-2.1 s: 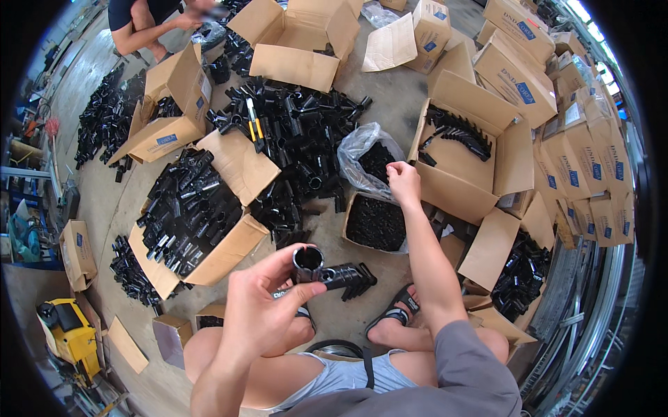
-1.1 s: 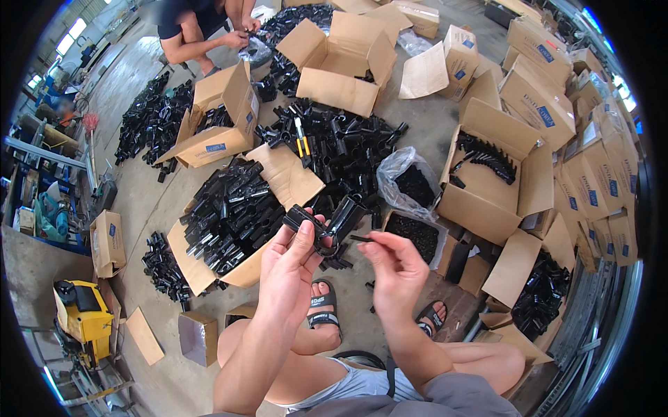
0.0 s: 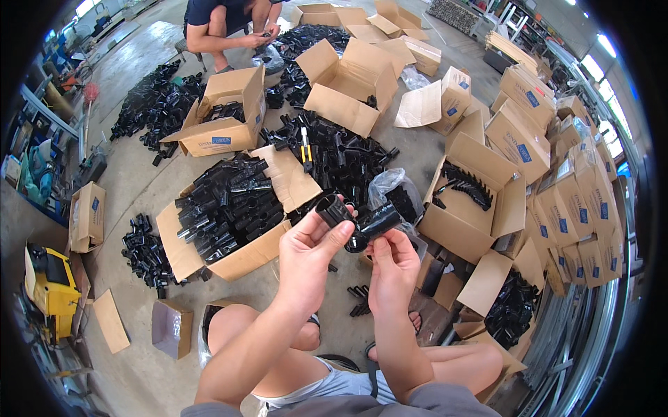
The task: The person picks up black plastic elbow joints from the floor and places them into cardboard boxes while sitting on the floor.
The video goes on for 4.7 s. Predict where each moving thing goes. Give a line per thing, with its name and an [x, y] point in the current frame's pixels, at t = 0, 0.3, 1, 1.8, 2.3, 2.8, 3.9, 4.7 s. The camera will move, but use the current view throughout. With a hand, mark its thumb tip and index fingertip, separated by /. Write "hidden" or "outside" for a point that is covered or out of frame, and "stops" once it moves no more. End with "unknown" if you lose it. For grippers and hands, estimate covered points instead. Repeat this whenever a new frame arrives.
black elbow joint: [357, 224] [360, 226] [374, 258] [361, 255] [352, 243] [355, 237] [353, 228] [359, 226]
left hand: [348, 225]/[340, 200] [355, 228]/[345, 199] [370, 278]/[372, 243] [357, 246]/[358, 237] [342, 232]/[343, 227] [346, 230]/[341, 222] [348, 230]/[343, 215] [354, 236]/[349, 218]
right hand: [380, 238]/[379, 231] [386, 242]/[388, 235] [382, 251]/[373, 244] [369, 252]/[366, 239] [385, 260]/[393, 255] [391, 262]/[391, 261] [371, 234]/[373, 223] [368, 235]/[366, 227]

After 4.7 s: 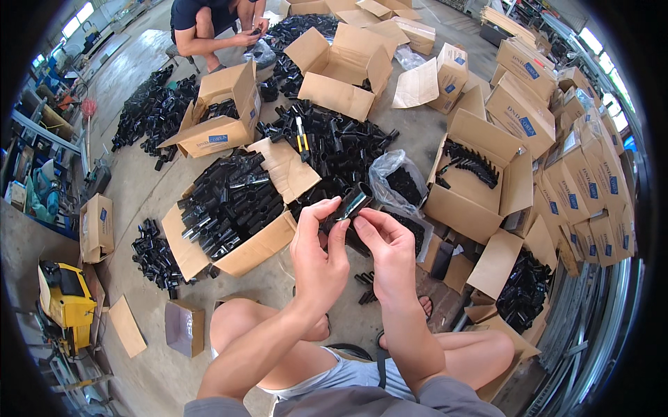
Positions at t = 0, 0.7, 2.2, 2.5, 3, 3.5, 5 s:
black elbow joint: [348, 212] [349, 212] [367, 218] [372, 219] [373, 222] [373, 219] [390, 270]
left hand: [343, 222]/[336, 204] [344, 224]/[337, 206] [354, 231]/[354, 213] [356, 234]/[358, 217] [357, 236]/[359, 219] [354, 235]/[357, 217] [400, 281]/[403, 249]
right hand: [358, 221]/[357, 212] [361, 217]/[357, 214] [370, 231]/[371, 218] [374, 231]/[373, 220] [372, 235]/[374, 222] [375, 234]/[378, 223] [411, 276]/[388, 254]

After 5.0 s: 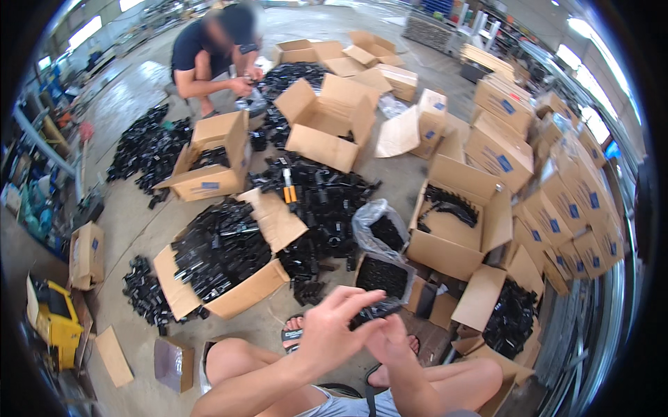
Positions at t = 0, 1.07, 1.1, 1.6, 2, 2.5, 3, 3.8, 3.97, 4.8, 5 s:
black elbow joint: hidden hidden hidden hidden hidden hidden [345, 314] [370, 301] [374, 306] [353, 318] [348, 315]
left hand: [384, 320]/[385, 293] [340, 274]/[338, 259] [338, 268]/[335, 258] [306, 299]/[294, 297] [305, 302]/[299, 297] [297, 304]/[295, 306] [347, 318]/[349, 311] [375, 318]/[376, 306] [376, 329]/[377, 313] [345, 337]/[348, 296] [344, 337]/[347, 294]
right hand: [395, 317]/[374, 298] [542, 333]/[542, 331] [545, 327]/[543, 323] [380, 333]/[381, 328] [378, 336]/[381, 334] [383, 323]/[388, 319] [356, 313]/[354, 303] [385, 308]/[387, 294] [383, 315]/[385, 300] [354, 321]/[352, 314] [354, 321]/[351, 311]

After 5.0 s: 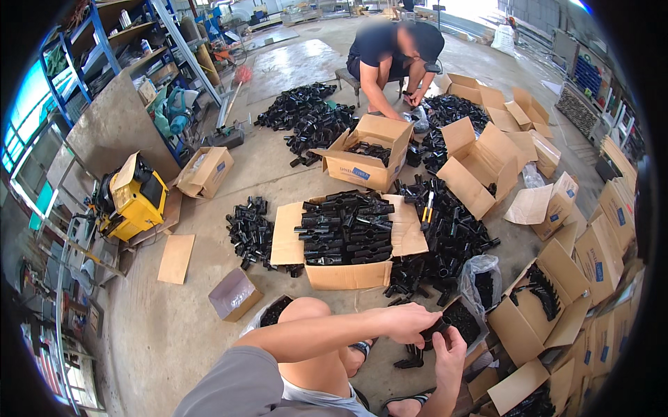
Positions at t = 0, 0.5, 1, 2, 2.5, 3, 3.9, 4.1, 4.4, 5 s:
black elbow joint: [434, 329] [462, 310] [464, 309] [455, 305] [456, 300] [450, 280] [449, 270] [447, 264] [453, 267] [461, 286]
small black bolt: hidden hidden hidden hidden hidden hidden hidden [454, 289] [467, 284] hidden
left hand: [420, 345]/[442, 312] [457, 315]/[461, 290] [463, 310]/[470, 285] [458, 302]/[463, 282] [455, 299]/[459, 277] [449, 276]/[443, 261] [443, 255]/[443, 252] [438, 249]/[441, 249] [441, 252]/[447, 250] [457, 280]/[458, 260]
right hand: [436, 336]/[438, 328] [473, 317]/[472, 312] [476, 322]/[486, 311] [457, 324]/[469, 308] [461, 314]/[465, 299] [490, 281]/[487, 277] [472, 298]/[471, 292] [458, 296]/[461, 285] [466, 291]/[471, 283] [475, 299]/[474, 295]

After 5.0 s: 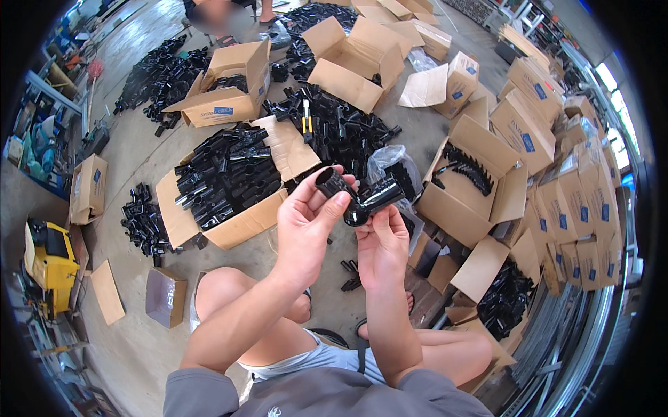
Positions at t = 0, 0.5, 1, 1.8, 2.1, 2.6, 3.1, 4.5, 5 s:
black elbow joint: [357, 200] [365, 199] [365, 220] [355, 213] [352, 215] [353, 214] [348, 215] [352, 192] [350, 189]
left hand: [347, 196]/[339, 170] [362, 208]/[351, 173] [357, 205]/[352, 195] [347, 200]/[351, 199] [343, 201]/[347, 198] [344, 202]/[346, 198] [342, 202]/[345, 197] [345, 201]/[343, 187] [342, 200]/[339, 185]
right hand: [384, 209]/[381, 203] [387, 213]/[381, 206] [375, 217]/[369, 211] [388, 237]/[393, 233] [392, 245]/[393, 242] [392, 249]/[396, 245] [387, 248]/[393, 244] [359, 209]/[362, 201] [355, 206]/[359, 203]

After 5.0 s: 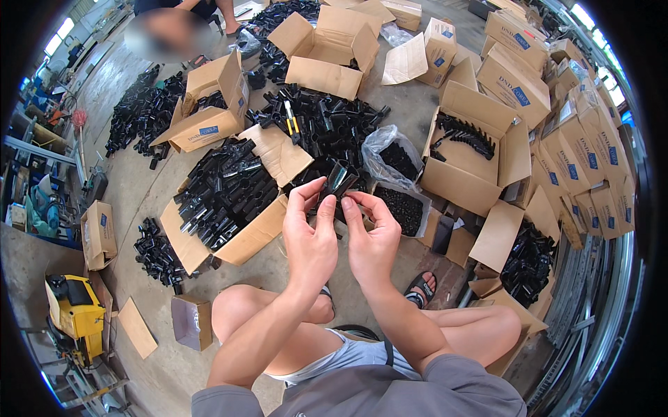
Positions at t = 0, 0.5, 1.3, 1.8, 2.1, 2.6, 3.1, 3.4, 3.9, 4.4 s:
black elbow joint: [337, 186] [338, 184] [336, 184] [338, 185] [341, 187] [340, 189] [345, 210] [357, 235] [353, 229] [353, 232]
left hand: [331, 199]/[325, 184] [332, 199]/[326, 183] [331, 198]/[324, 182] [331, 200]/[325, 182] [333, 201]/[328, 183] [337, 203]/[330, 185] [343, 211]/[334, 195] [357, 238]/[352, 218] [349, 235]/[348, 210] [352, 236]/[351, 215]
right hand: [347, 202]/[350, 198] [348, 202]/[353, 198] [347, 199]/[350, 196] [345, 204]/[351, 195] [349, 205]/[356, 195] [353, 202]/[355, 195] [357, 231]/[357, 213] [370, 254]/[367, 231] [370, 247]/[368, 222] [369, 254]/[365, 229]

